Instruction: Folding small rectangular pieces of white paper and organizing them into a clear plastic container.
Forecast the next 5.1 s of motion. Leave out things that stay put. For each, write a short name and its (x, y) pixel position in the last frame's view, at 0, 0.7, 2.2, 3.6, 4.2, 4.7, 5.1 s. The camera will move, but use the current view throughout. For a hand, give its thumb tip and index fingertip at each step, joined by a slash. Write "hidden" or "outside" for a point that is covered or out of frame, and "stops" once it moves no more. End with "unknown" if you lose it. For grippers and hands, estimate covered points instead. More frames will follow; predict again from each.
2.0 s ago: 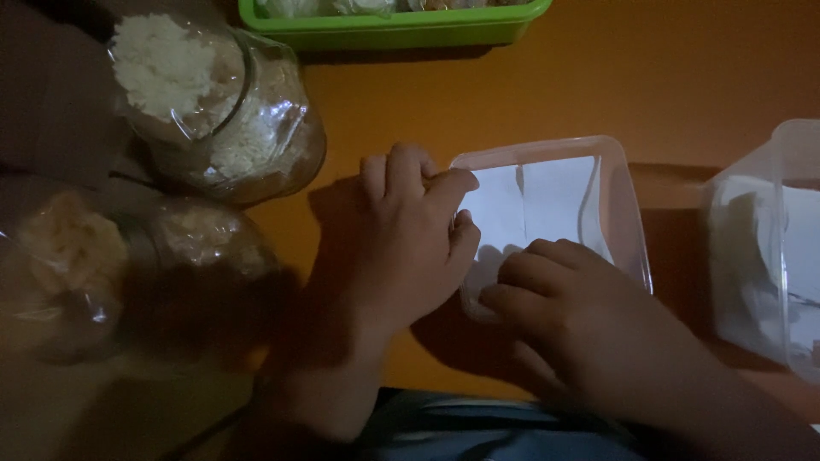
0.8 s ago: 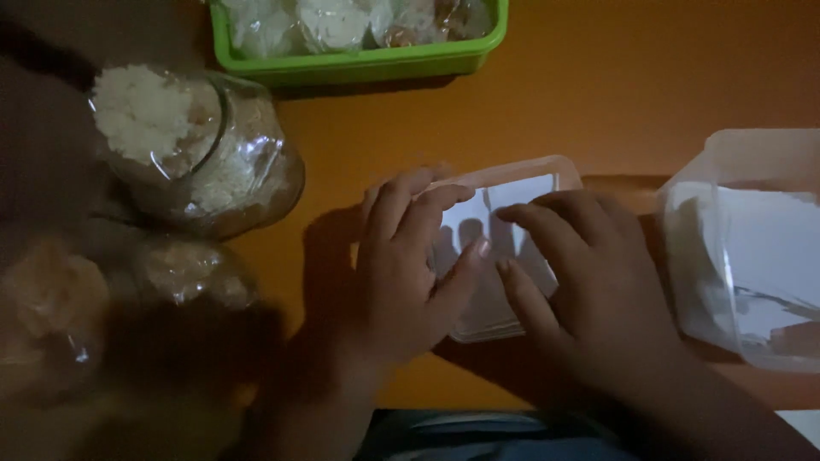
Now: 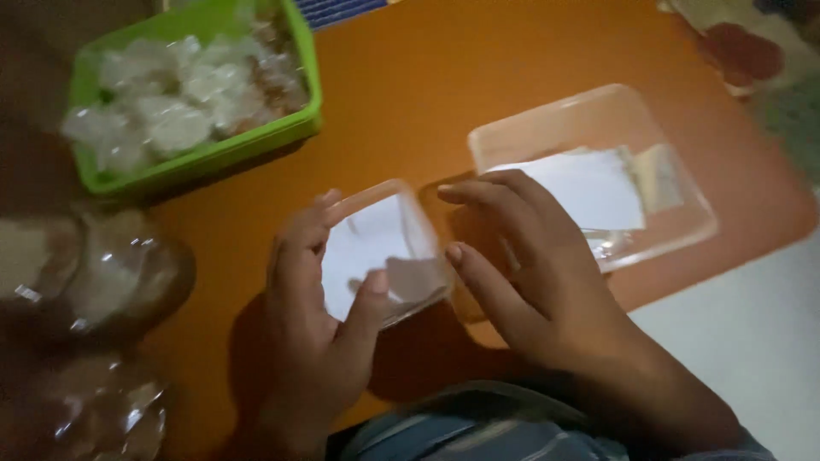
white rectangular paper piece: (577, 190) (577, 190) (592, 185) (650, 195) (496, 203) (384, 222) (372, 222)
left hand: (374, 275)/(335, 207) (680, 219)/(691, 202) (616, 228)/(617, 209) (688, 179)/(672, 162) (486, 240)/(473, 237) (320, 242)/(322, 239) (315, 231)/(310, 234)
right hand: (457, 243)/(442, 193) (693, 186)/(675, 181) (683, 207)/(670, 188) (765, 178)/(766, 192) (532, 233)/(531, 224) (372, 209)/(393, 223) (380, 204)/(382, 192)

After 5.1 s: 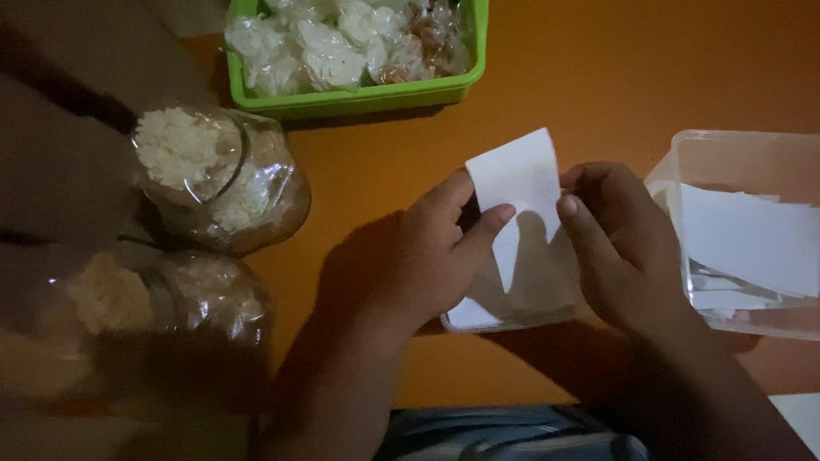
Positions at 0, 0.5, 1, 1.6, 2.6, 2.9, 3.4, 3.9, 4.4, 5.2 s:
white rectangular paper piece: (521, 211) (527, 225) (524, 238) (537, 240) (529, 260) stops
left hand: (507, 210)/(488, 210) (513, 228)/(473, 225) (518, 248)/(494, 161) (493, 238)/(547, 196) (511, 302)/(518, 250) (522, 313)/(514, 257) (536, 281)/(512, 271) (508, 271)/(530, 259) (492, 254)/(488, 244) (493, 258)/(500, 241)
right hand: (570, 200)/(567, 187) (562, 220)/(571, 195) (550, 238)/(568, 201) (576, 219)/(579, 202) (544, 243)/(551, 240) (547, 244)/(555, 250) (552, 247)/(560, 249) (555, 249)/(562, 255) (549, 251)/(556, 248) (548, 273)/(538, 217)

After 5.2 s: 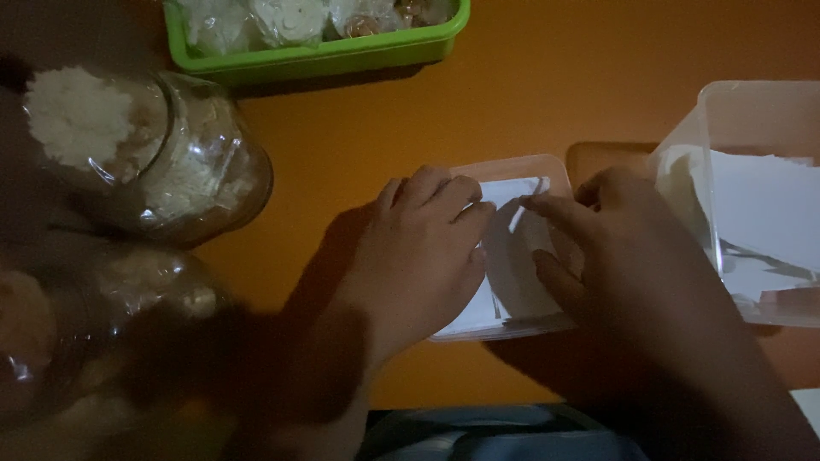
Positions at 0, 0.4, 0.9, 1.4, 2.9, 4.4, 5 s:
white rectangular paper piece: (519, 247) (516, 247) (513, 250) (511, 251) (526, 229) stops
left hand: (477, 246)/(485, 225) (481, 276)/(474, 259) (477, 242)/(467, 233) (461, 275)/(445, 232) (462, 312)/(448, 245) (684, 302)/(617, 137) outside
right hand: (543, 261)/(532, 195) (552, 286)/(528, 206) (543, 266)/(527, 205) (534, 280)/(515, 213) (535, 306)/(502, 238) (784, 366)/outside outside

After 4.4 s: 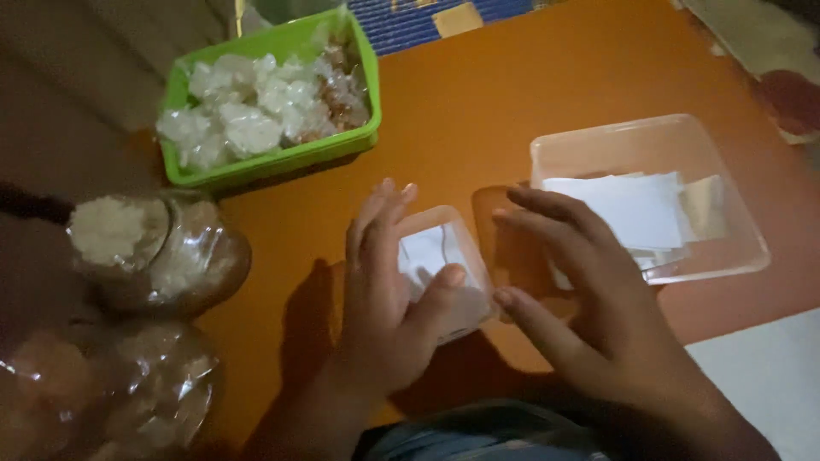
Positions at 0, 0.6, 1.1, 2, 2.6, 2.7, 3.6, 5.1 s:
white rectangular paper piece: (618, 209) (618, 209) (616, 215) (629, 219) (651, 222) (652, 220) (655, 197) (399, 254)
left hand: (452, 267)/(412, 192) (674, 220)/(697, 172) (657, 241)/(655, 197) (633, 219)/(634, 221) (662, 208)/(665, 202) (665, 209)/(666, 203) (673, 220)/(680, 203) (369, 242)/(368, 253)
right hand: (508, 291)/(500, 213) (717, 222)/(725, 190) (695, 228)/(690, 223) (706, 228)/(700, 206) (753, 203)/(751, 202) (757, 202)/(756, 201) (804, 224)/(805, 178) (398, 232)/(408, 226)

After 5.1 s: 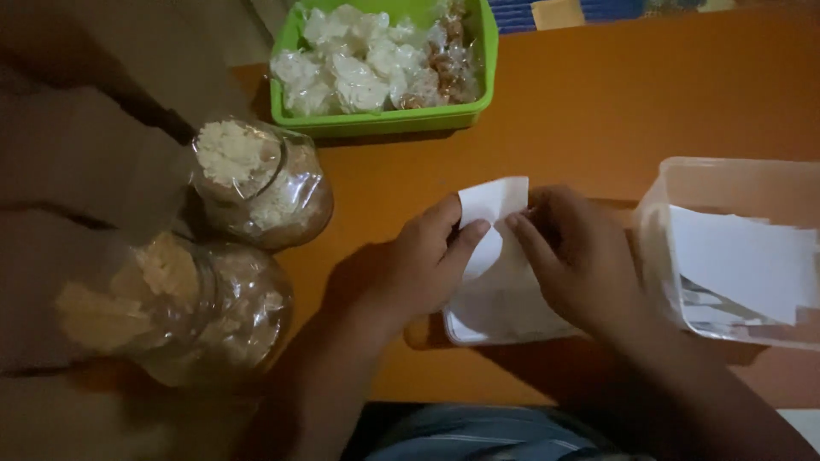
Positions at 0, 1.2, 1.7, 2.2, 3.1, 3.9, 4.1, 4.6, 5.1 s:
white rectangular paper piece: (495, 237) (476, 275) (476, 280) (478, 276) (476, 277) (479, 262) stops
left hand: (481, 218)/(472, 229) (464, 254)/(457, 246) (459, 255)/(457, 251) (462, 257)/(455, 229) (465, 270)/(449, 264) (458, 266)/(450, 272) (455, 268)/(450, 271) (452, 260)/(449, 269) (459, 256)/(449, 263)
right hand: (514, 215)/(522, 211) (506, 295)/(501, 239) (507, 302)/(486, 278) (488, 321)/(480, 283) (498, 307)/(487, 293) (511, 349)/(490, 308) (509, 358)/(485, 313) (498, 360)/(484, 321) (523, 328)/(500, 274)

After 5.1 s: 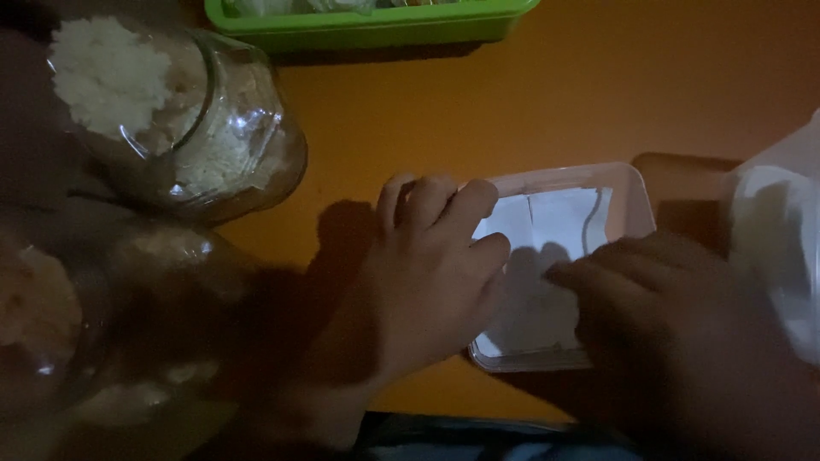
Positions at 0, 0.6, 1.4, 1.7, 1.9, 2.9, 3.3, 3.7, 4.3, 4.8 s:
white rectangular paper piece: (793, 238) (793, 238) (793, 238) (793, 238) (793, 238) outside outside outside (677, 256) (599, 205)
left hand: (498, 253)/(480, 261) (527, 256)/(504, 172) (707, 332)/(694, 208) outside outside outside outside outside outside/(791, 304) (601, 229)/(586, 226)
right hand: (576, 345)/(550, 271) (571, 272)/(594, 175) outside outside outside outside outside outside outside (689, 223)/(724, 156)

